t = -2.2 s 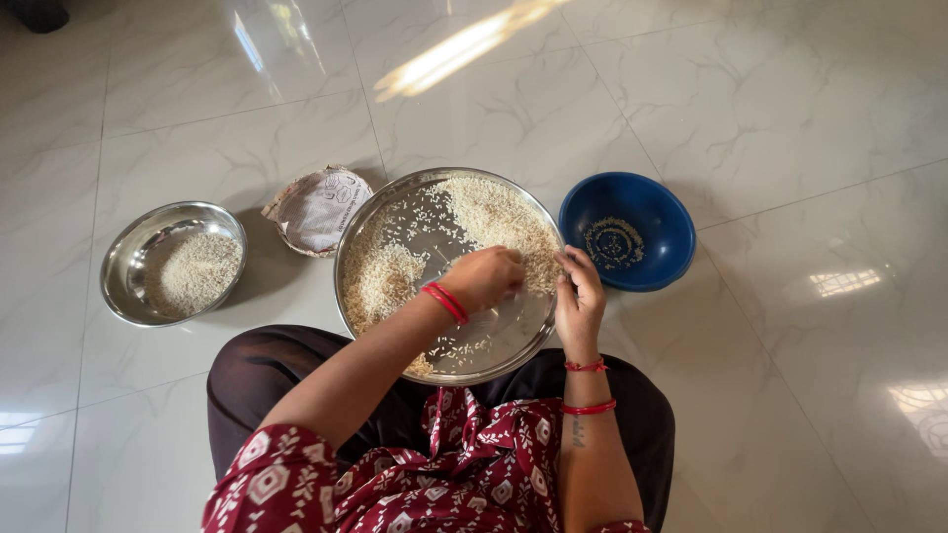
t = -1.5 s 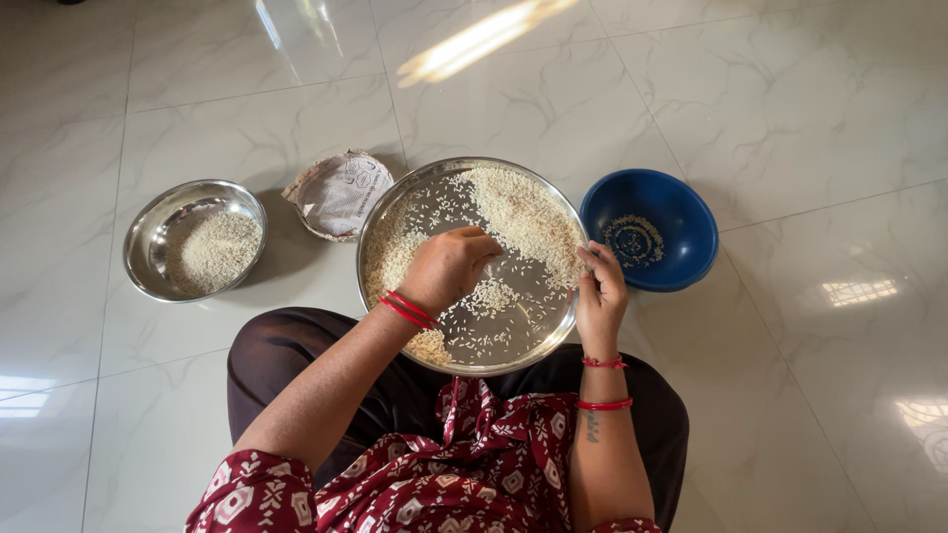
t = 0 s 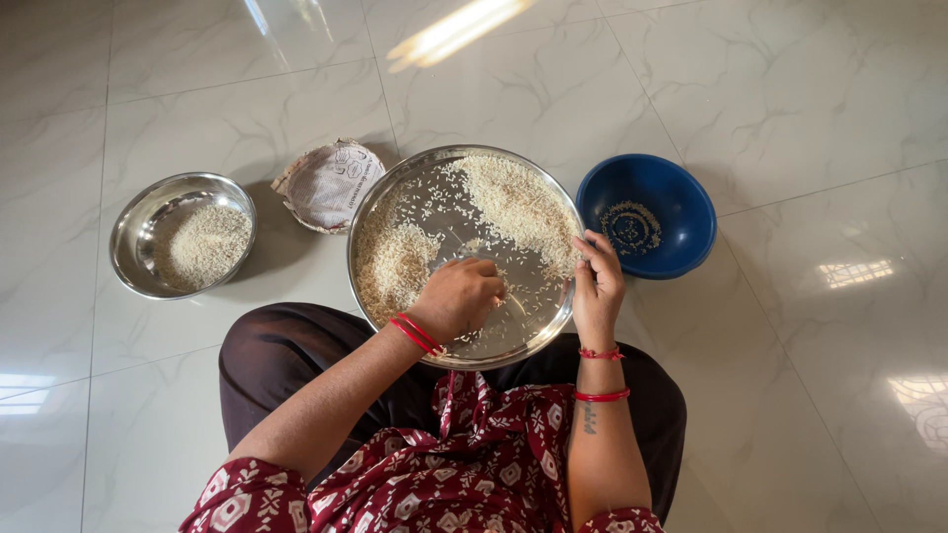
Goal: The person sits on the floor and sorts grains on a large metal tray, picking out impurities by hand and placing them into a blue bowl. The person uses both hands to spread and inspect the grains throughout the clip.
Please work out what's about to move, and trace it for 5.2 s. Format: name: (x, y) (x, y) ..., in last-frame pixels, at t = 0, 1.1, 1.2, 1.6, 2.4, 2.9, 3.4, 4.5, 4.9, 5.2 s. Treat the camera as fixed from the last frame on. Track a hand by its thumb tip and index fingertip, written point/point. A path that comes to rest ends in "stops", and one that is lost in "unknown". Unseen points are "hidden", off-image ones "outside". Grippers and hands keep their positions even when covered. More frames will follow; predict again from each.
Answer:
left hand: (494, 297)/(499, 297) (495, 305)/(492, 306) (494, 307)/(494, 306) (491, 291)/(491, 287) (506, 314)/(509, 306) (620, 187)/(641, 182) (473, 255)/(480, 255) (453, 265)/(479, 259) (462, 311)/(482, 304) (484, 286)/(481, 237)

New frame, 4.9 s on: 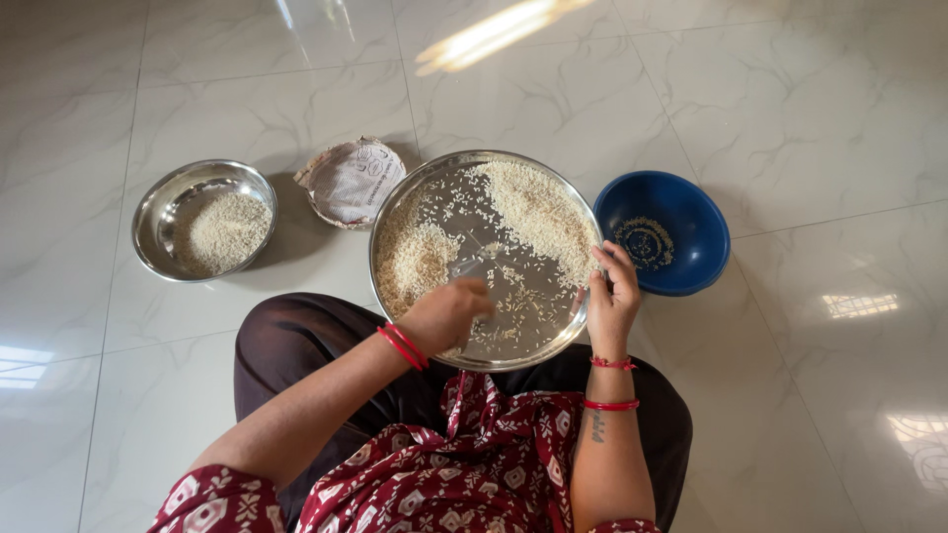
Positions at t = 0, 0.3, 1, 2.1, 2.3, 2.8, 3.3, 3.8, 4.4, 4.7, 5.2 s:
left hand: (474, 315)/(494, 310) (498, 291)/(498, 243) (563, 343)/(588, 307) (523, 275)/(530, 282) (506, 257)/(513, 258) (511, 267)/(521, 261) (480, 269)/(496, 277) (482, 296)/(487, 297) (490, 303)/(493, 303) (476, 301)/(479, 297) (499, 316)/(504, 312)

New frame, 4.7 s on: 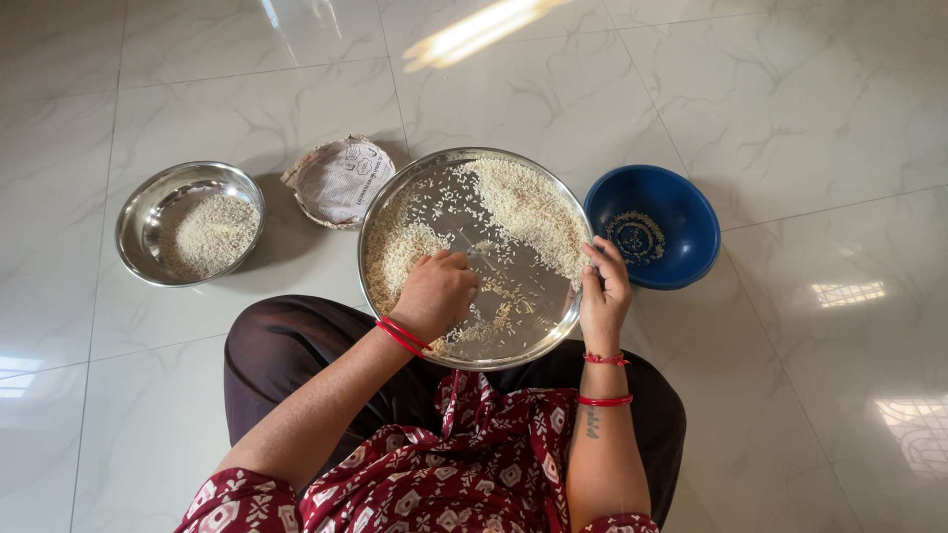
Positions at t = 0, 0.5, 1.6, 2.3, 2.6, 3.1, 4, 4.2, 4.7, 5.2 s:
left hand: (472, 298)/(474, 294) (495, 312)/(499, 308) (483, 304)/(484, 300) (475, 270)/(477, 272) (487, 291)/(487, 295) (468, 294)/(473, 293) (454, 292)/(475, 290) (454, 293)/(473, 289) (465, 297)/(467, 291) (473, 293)/(473, 284)

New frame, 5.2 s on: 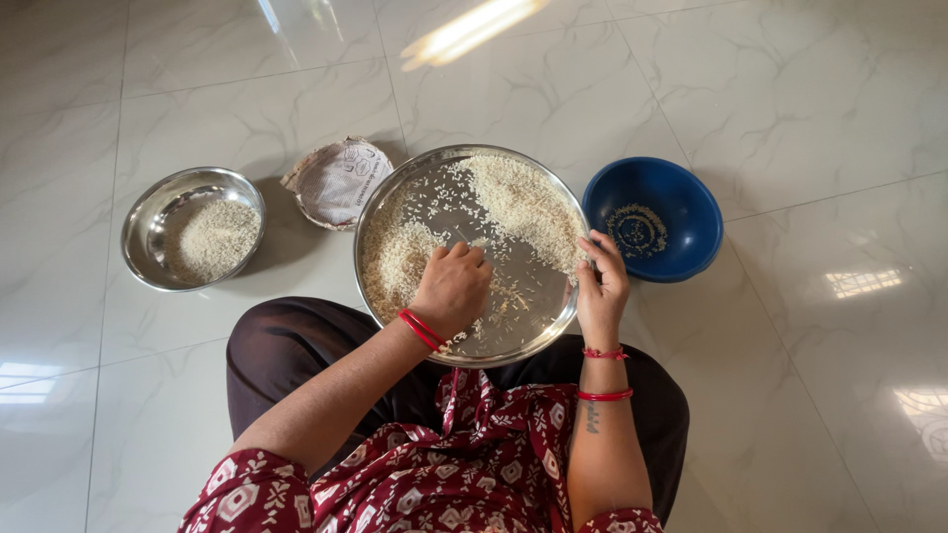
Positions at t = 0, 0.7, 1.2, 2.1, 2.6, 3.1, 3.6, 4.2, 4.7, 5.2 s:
left hand: (475, 289)/(474, 280) (534, 291)/(539, 285) (482, 274)/(486, 273) (475, 271)/(488, 269) (455, 297)/(455, 296) (454, 312)/(458, 307) (457, 318)/(452, 313) (571, 210)/(581, 176) (491, 244)/(492, 244) (497, 248)/(496, 244)

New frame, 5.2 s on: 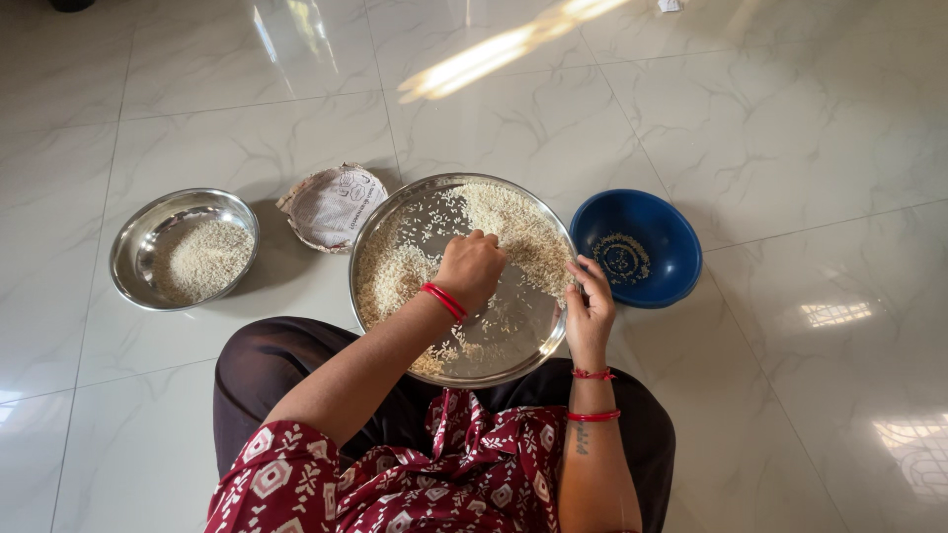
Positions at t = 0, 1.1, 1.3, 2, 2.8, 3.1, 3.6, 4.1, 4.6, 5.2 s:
left hand: (487, 272)/(486, 267) (536, 274)/(535, 273) (507, 281)/(512, 283) (600, 245)/(593, 225) (454, 296)/(461, 297) (459, 329)/(469, 330) (478, 331)/(486, 332) (516, 364)/(533, 325) (514, 371)/(551, 352) (510, 254)/(519, 252)

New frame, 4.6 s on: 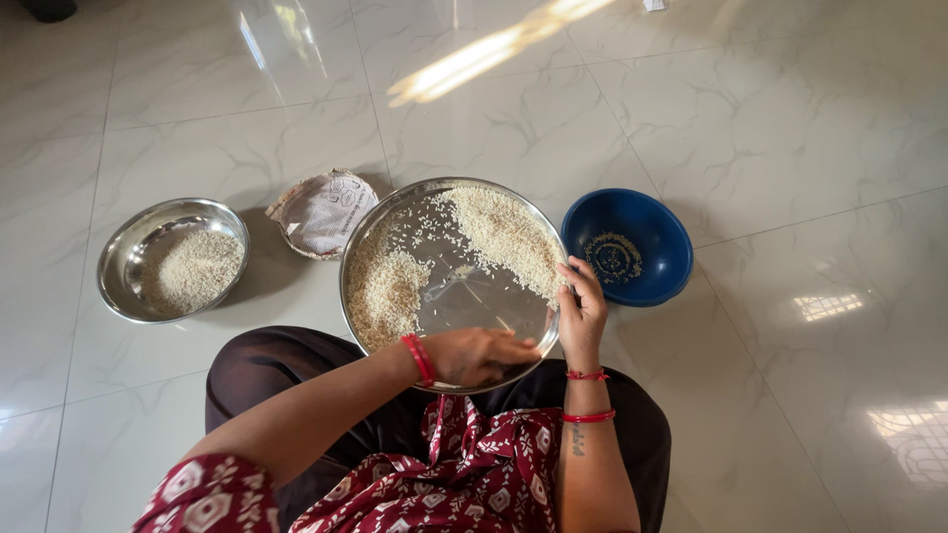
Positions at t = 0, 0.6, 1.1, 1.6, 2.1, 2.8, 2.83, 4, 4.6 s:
left hand: (504, 375)/(540, 355) (495, 258)/(505, 256) (470, 261)/(476, 266) (420, 264)/(413, 230) (395, 246)/(386, 220) (400, 252)/(404, 241) (400, 252)/(403, 241) (410, 263)/(417, 257) (416, 267)/(422, 262)
right hand: (563, 288)/(560, 266) (565, 285)/(563, 264) (566, 286)/(561, 267) (572, 288)/(564, 270) (585, 293)/(602, 257) (509, 298)/(495, 297) (507, 298)/(493, 299) (497, 300)/(503, 303) (492, 300)/(490, 299)

